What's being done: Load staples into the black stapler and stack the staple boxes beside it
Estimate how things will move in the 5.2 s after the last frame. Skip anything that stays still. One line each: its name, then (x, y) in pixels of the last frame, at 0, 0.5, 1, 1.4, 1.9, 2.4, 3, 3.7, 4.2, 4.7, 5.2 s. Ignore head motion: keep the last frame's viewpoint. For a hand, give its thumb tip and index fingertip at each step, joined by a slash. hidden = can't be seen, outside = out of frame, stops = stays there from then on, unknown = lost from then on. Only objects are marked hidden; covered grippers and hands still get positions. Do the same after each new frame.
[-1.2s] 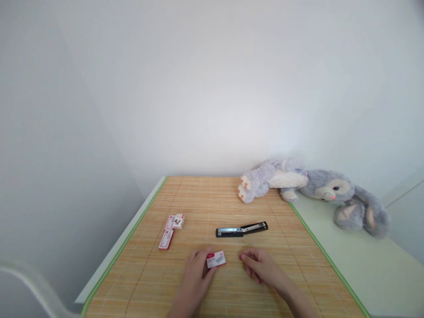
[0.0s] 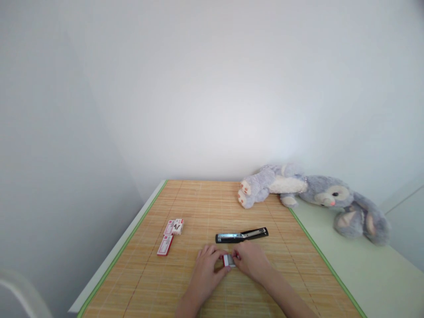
black stapler: (241, 237) (241, 237) (241, 237) (241, 238) (237, 247) (237, 247) (244, 246) (227, 248) (251, 240) (256, 246) (254, 250)
red and white staple box: (230, 261) (242, 260) (239, 263) (239, 264) (239, 264) (239, 264) (239, 264) (239, 264) (239, 264) (251, 269) (225, 255)
left hand: (229, 270)/(230, 257) (230, 271)/(230, 255) (229, 264)/(229, 255) (225, 248)/(225, 239) (227, 255)/(226, 245) (227, 256)/(226, 245) (226, 255)/(226, 246) (227, 257)/(226, 247) (222, 261)/(232, 244) (250, 289)/(250, 253) (227, 267)/(224, 238)
right hand: (237, 258)/(234, 260) (253, 263)/(250, 252) (244, 270)/(238, 253) (237, 250)/(234, 248) (231, 248)/(229, 247) (236, 252)/(236, 251) (266, 252)/(261, 246) (233, 252)/(231, 247) (250, 239)/(254, 238) (252, 242)/(254, 241) (255, 248)/(251, 244)

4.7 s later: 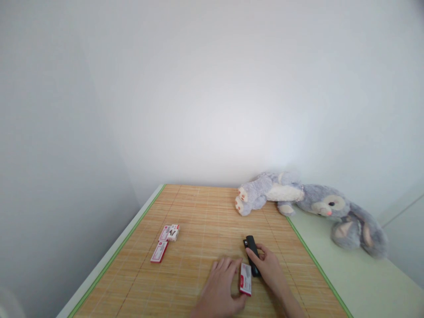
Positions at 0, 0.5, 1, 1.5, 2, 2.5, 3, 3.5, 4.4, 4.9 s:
black stapler: (252, 254) (249, 259) (233, 259) stops
red and white staple box: (246, 278) (220, 263) (225, 268) (224, 269) (223, 270) (222, 271) (223, 270) hidden hidden hidden
red and white staple box: (159, 252) (159, 252) (159, 252) (159, 252) (159, 252) (159, 252) (159, 251) (222, 272) (225, 271) (225, 271)
red and white staple box: (164, 233) (164, 233) (164, 233) (164, 233) (164, 233) (164, 233) (164, 233) (164, 233) (165, 233) (200, 265)
left hand: (244, 300)/(245, 262) (221, 276)/(219, 245) (225, 286)/(224, 250) (225, 285)/(225, 252) (226, 286)/(227, 255) (225, 286)/(226, 255) (161, 258)/(153, 246) (225, 283)/(218, 257) (165, 237)/(167, 222) (194, 277)/(199, 251)
right hand: (248, 250)/(250, 250) (251, 256)/(247, 252) (233, 258)/(230, 251) (231, 261)/(232, 251) stops

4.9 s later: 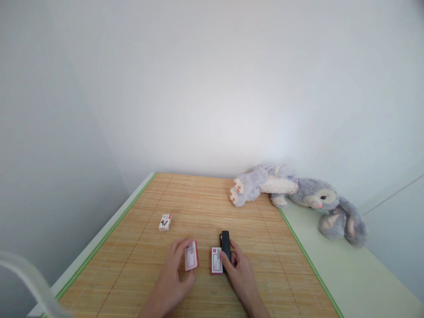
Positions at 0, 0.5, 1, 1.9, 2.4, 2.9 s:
black stapler: (225, 249) (225, 249) (225, 249) (223, 251) (261, 248) (274, 247)
red and white staple box: (191, 256) (217, 259) (215, 258) (215, 258) (256, 253) (268, 254)
small white box with a black picture: (165, 223) (165, 223) (165, 223) (214, 239) (250, 238) (262, 236)
left hand: (185, 268)/(191, 242) (215, 274)/(224, 244) (160, 216)/(158, 215) (208, 239)/(207, 229) (254, 249)/(242, 233) (254, 245)/(249, 229)
right hand: (224, 254)/(227, 241) (226, 252)/(226, 241) (219, 270)/(233, 240) (218, 272)/(228, 240) (262, 270)/(260, 241) (271, 268)/(271, 242)

